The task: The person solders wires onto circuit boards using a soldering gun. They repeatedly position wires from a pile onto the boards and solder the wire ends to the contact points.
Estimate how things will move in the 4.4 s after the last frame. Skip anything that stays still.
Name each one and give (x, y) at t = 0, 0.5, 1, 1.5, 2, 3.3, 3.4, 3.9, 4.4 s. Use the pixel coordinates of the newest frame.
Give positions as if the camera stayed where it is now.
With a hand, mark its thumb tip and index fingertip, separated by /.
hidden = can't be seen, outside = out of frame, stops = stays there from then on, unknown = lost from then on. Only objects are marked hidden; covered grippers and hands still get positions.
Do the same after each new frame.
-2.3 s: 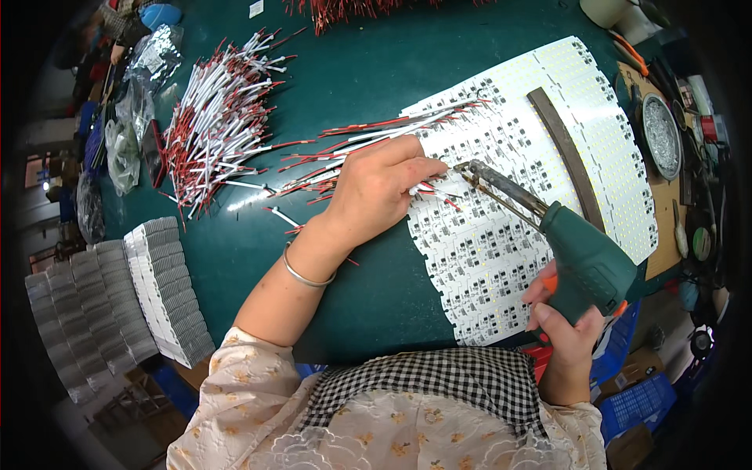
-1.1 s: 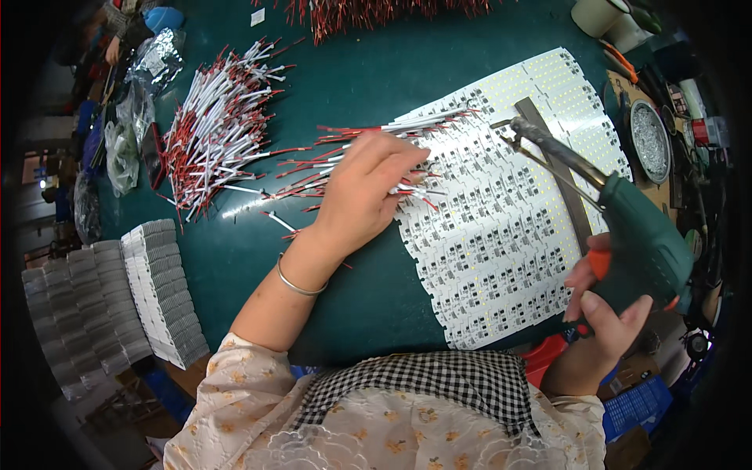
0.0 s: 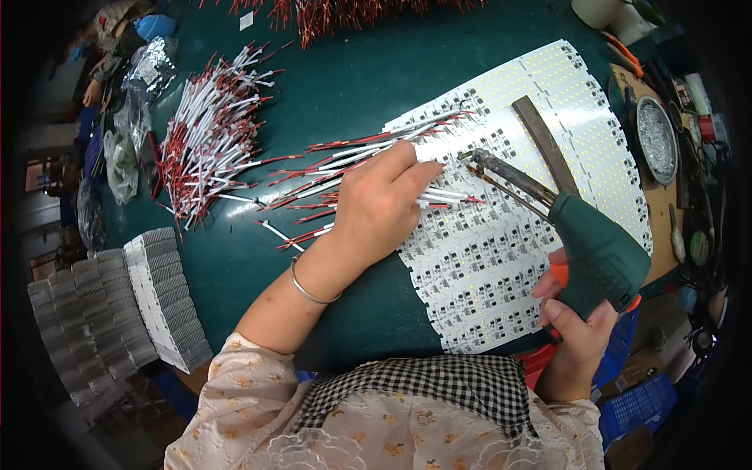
green soldering gun: (590, 241) (579, 238) (570, 238) (605, 245) (582, 259) (620, 243) (644, 235) (627, 220) (626, 237)
small bunch of red and white wires: (430, 196) (432, 200) (431, 199) (431, 195) (424, 194) (431, 191) (449, 196) (391, 137) (454, 171)
left hand: (409, 186)/(431, 171) (412, 189)/(437, 166) (419, 190)/(434, 169) (410, 187)/(437, 167) (400, 184)/(440, 175) (416, 190)/(438, 176) (438, 192)/(455, 180) (382, 140)/(378, 108) (429, 170)/(451, 151)
right hand: (551, 308)/(568, 244) (542, 303)/(557, 242) (537, 301)/(550, 248) (561, 304)/(576, 249) (542, 320)/(558, 264) (570, 302)/(585, 250) (597, 296)/(613, 243) (579, 281)/(595, 232) (581, 287)/(593, 242)

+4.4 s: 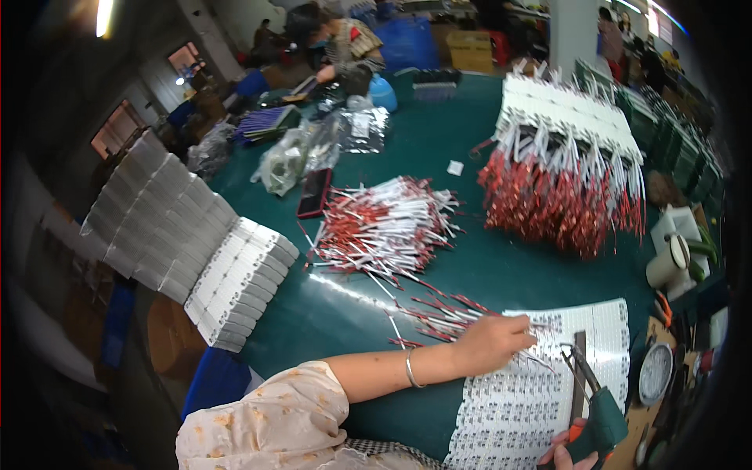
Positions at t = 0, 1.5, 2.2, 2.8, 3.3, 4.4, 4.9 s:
green soldering gun: (603, 417) (570, 418) (588, 423) (570, 436) (563, 433) (615, 420) (597, 434)
small bunch of red and white wires: (524, 350) (511, 356) (511, 357) (509, 360) (509, 362) (516, 334) (518, 353)
left hand: (510, 343)/(530, 338) (496, 346)/(523, 346) (501, 348)/(519, 347) (501, 351)/(521, 352) (499, 350)/(521, 353) (511, 327)/(534, 316) (506, 345)/(530, 342)
right hand: (562, 442)/(581, 418) (534, 447)/(555, 417) (547, 452)/(573, 419) (530, 463)/(557, 432) (523, 459)/(547, 432) (570, 448)/(597, 419) (555, 458)/(581, 429)

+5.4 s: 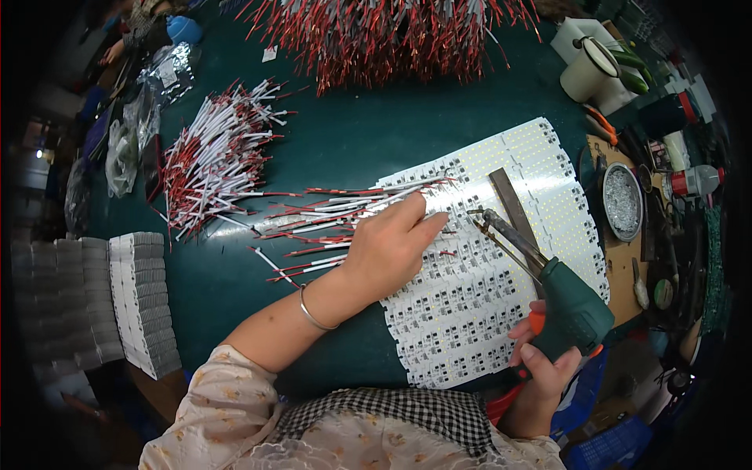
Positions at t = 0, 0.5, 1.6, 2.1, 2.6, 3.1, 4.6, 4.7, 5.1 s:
green soldering gun: (570, 300) (553, 293) (559, 291) (570, 310) (543, 310) (567, 319) (591, 307) (589, 306) (565, 298)
left hand: (420, 235)/(439, 219) (415, 235)/(437, 221) (419, 237)/(439, 221) (405, 234)/(443, 220) (403, 234)/(444, 224) (408, 236)/(444, 227) (412, 230)/(453, 219) (413, 230)/(452, 218) (420, 228)/(452, 212)
right hand: (528, 350)/(544, 299) (517, 338)/(536, 290) (508, 339)/(522, 293) (525, 355)/(542, 310) (500, 353)/(518, 313) (515, 358)/(538, 316) (544, 351)/(564, 300) (543, 351)/(563, 300) (524, 346)/(542, 294)

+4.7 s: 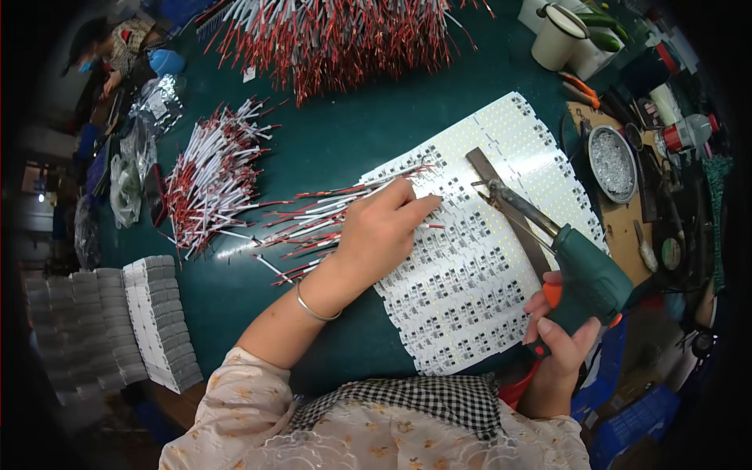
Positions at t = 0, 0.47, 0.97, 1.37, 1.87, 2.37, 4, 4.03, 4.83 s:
green soldering gun: (587, 271) (561, 266) (546, 260) (570, 255) (566, 271) (549, 276) hidden hidden (618, 220)
small bunch of red and white wires: (419, 223) (423, 222) (423, 223) (423, 224) (422, 217) (422, 217) (419, 207) (421, 207) (427, 212)
right hand: (544, 323)/(560, 268) (524, 320)/(538, 265) (515, 310)/(522, 270) (528, 306)/(539, 260) (530, 321)/(541, 272) (515, 326)/(524, 289) (634, 235)/(631, 232) (628, 237)/(622, 235) (571, 249)/(585, 214)

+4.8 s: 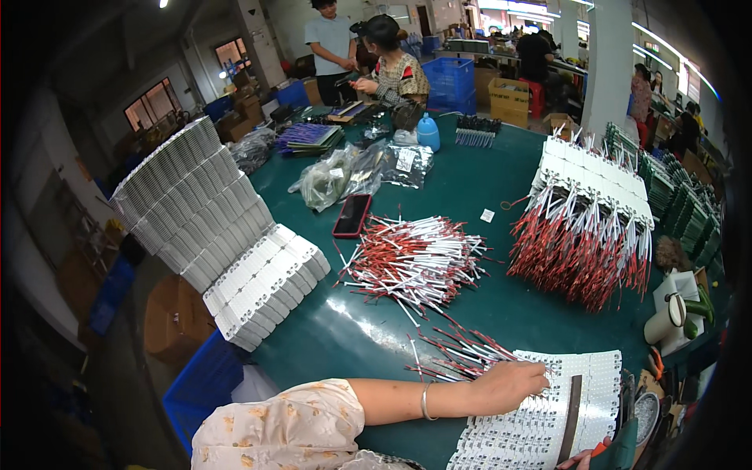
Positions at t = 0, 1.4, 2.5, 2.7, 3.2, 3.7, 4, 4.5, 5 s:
green soldering gun: (623, 446) outside (568, 460) (568, 462) (592, 463) (598, 456) (588, 466) outside outside
right hand: (587, 454)/(607, 439) outside/(576, 468) outside/(556, 458) outside/(554, 461) outside outside/(573, 465) outside/(567, 467) outside outside

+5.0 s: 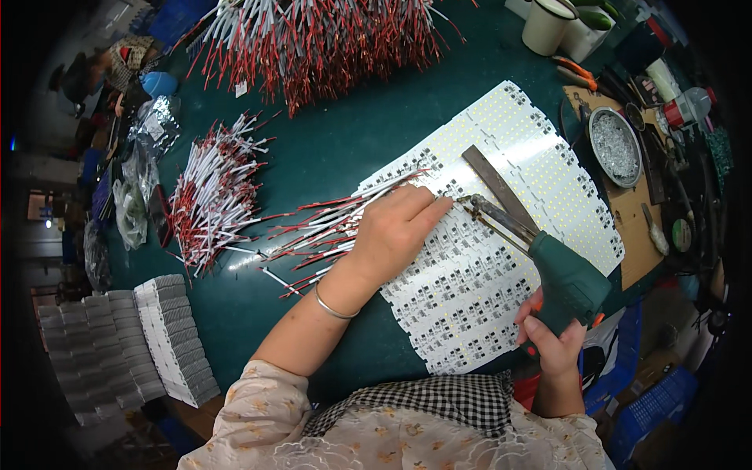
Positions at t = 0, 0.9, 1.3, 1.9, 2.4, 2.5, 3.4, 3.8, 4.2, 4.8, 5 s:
green soldering gun: (564, 274) (663, 232) (610, 213) (527, 192) (530, 195) (532, 195) (555, 206) (562, 208) (566, 209) (565, 215) (565, 216)
single white-sleeved red wire: (280, 281) (280, 281) (280, 281) (280, 281) (280, 281) (280, 281) (286, 291) (267, 274) (236, 276) hidden hidden
left hand: (427, 214)/(448, 203) (437, 222)/(449, 201) (412, 231)/(409, 198) (415, 216)/(411, 182) (366, 250)/(351, 219) (366, 247)/(351, 218) (288, 291)/(283, 284) (272, 268)/(260, 271) (241, 267)/(240, 263) (235, 235)/(217, 223) (240, 244)/(222, 226)
right hand: (527, 321)/(537, 286) (642, 238)/(643, 219) (564, 259)/(576, 223) (511, 247)/(519, 228) (509, 239)/(516, 226) (512, 239)/(519, 231) (515, 254)/(523, 236) (521, 253)/(536, 215) (525, 254)/(540, 216) (521, 260)/(536, 225) (521, 261)/(538, 223)

